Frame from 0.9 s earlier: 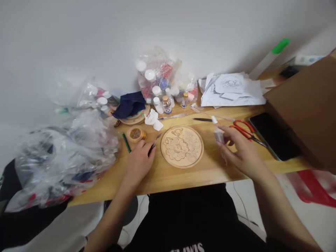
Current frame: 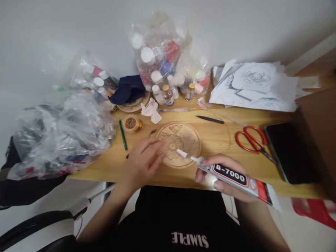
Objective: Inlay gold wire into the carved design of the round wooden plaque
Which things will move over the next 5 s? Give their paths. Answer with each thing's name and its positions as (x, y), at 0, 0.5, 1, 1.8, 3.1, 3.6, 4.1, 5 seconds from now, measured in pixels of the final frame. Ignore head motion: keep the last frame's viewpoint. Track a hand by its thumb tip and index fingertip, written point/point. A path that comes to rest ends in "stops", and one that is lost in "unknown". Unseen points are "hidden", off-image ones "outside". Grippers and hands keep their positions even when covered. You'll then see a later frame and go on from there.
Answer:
B-7000 glue tube: (236, 178) (186, 190) (231, 157) (235, 159) (205, 175) stops
small white glue cap: (182, 153) (148, 179) hidden hidden (188, 195) (186, 192) (188, 197) (184, 200)
left hand: (162, 152)/(164, 143) (154, 178)/(156, 173) (149, 133)/(150, 131) (173, 148)/(177, 147) (188, 187)/(186, 191) (160, 171)/(167, 176) (175, 183)/(183, 191) (182, 192)/(181, 194)
right hand: (217, 187)/(205, 167) (191, 184)/(180, 170) (231, 150)/(219, 145) (238, 152)/(219, 149) (185, 190)/(181, 196) (185, 190)/(183, 192) (186, 194)/(184, 195) (182, 196)/(179, 198)

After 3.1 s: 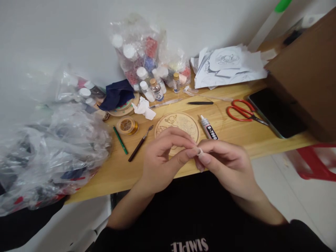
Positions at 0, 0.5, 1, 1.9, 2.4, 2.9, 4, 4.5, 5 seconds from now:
small white glue cap: (200, 151) (198, 154) (200, 157) (197, 160) (194, 161) (195, 165) (197, 163) (196, 160) (196, 160)
left hand: (198, 150)/(198, 153) (168, 137)/(174, 141) (184, 150)/(195, 152) (194, 157)/(194, 160) (184, 152)/(188, 158) (182, 155)/(186, 157) (191, 161)/(194, 162) (190, 158)/(192, 161) (190, 158)/(192, 161)
right hand: (196, 154)/(194, 163) (196, 159)/(194, 158) (198, 163)/(196, 160) (195, 164)/(193, 165) (194, 165)/(191, 165) (195, 169)/(195, 171) (196, 165)/(194, 165) (197, 161)/(193, 162) (196, 165)/(194, 166)

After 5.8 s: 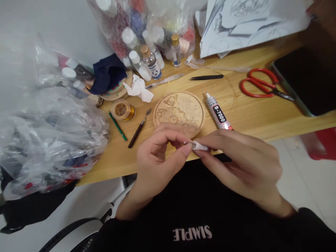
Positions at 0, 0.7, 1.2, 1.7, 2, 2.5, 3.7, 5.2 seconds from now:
small white glue cap: (199, 146) (199, 147) (200, 145) (198, 145) (199, 146) (208, 143) (208, 144) (206, 150)
thin piece of gold wire: (191, 143) (191, 143) (192, 143) (190, 142) (190, 143) (190, 141) (188, 143) (197, 148)
left hand: (193, 145)/(193, 145) (194, 144)/(193, 147) (193, 144)/(196, 145) (191, 142)/(192, 145) (191, 143)/(192, 147) (190, 141)/(191, 143) (194, 144)/(196, 146) (197, 148)/(201, 144)
right hand: (198, 150)/(195, 151) (198, 147)/(194, 148) (199, 146)/(196, 147) (198, 145)/(194, 149) (198, 150)/(194, 153) (208, 146)/(206, 159) (206, 148)/(203, 157) (202, 154)/(202, 159)

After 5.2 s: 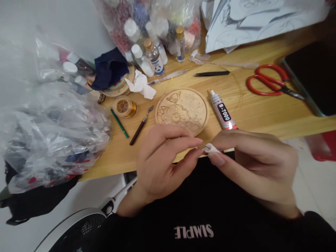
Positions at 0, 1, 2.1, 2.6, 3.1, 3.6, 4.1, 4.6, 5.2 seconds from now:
thin piece of gold wire: (202, 147) (201, 147) (204, 146) (204, 144) (204, 144) (205, 142) (204, 142) (203, 137) (205, 141)
left hand: (201, 147)/(206, 143) (204, 148)/(207, 146) (203, 150)/(218, 148) (200, 145)/(206, 143) (201, 145)/(204, 141) (196, 143)/(203, 140) (198, 142)/(203, 139) (194, 136)/(201, 137) (203, 141)/(208, 144)
right hand: (207, 154)/(207, 159) (206, 159)/(208, 161) (207, 160)/(210, 159) (211, 151)/(211, 155) (212, 150)/(213, 154) (213, 150)/(216, 154) (213, 151)/(214, 150) (214, 148)/(217, 148) (211, 148)/(210, 150)

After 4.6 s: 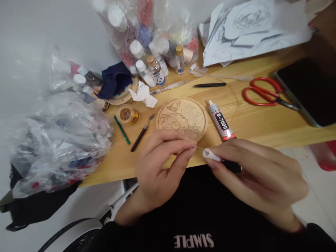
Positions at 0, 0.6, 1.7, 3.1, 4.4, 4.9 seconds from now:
small white glue cap: (211, 155) (209, 155) (209, 151) (222, 147) (218, 148) (214, 152)
thin piece of gold wire: (198, 147) (201, 151) (199, 148) (198, 148) (199, 164) (198, 163)
left hand: (190, 146)/(197, 147) (199, 150)/(204, 154) (197, 150)/(200, 153) (195, 152)/(200, 151) (206, 170)/(201, 163) (201, 164)/(200, 168)
right hand: (210, 157)/(212, 158) (207, 157)/(206, 159) (208, 152)/(205, 154) (217, 151)/(220, 151) (213, 151)/(213, 153) (210, 154)/(209, 157)

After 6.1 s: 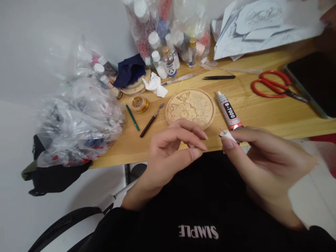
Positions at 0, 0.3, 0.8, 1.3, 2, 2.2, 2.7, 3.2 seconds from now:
left hand: (207, 151)/(213, 150) (208, 153)/(215, 151) (223, 161)/(213, 154) (227, 157)/(221, 156) (225, 157)/(220, 144) (226, 158)/(215, 152) (223, 150)/(230, 138) (224, 155)/(226, 150)

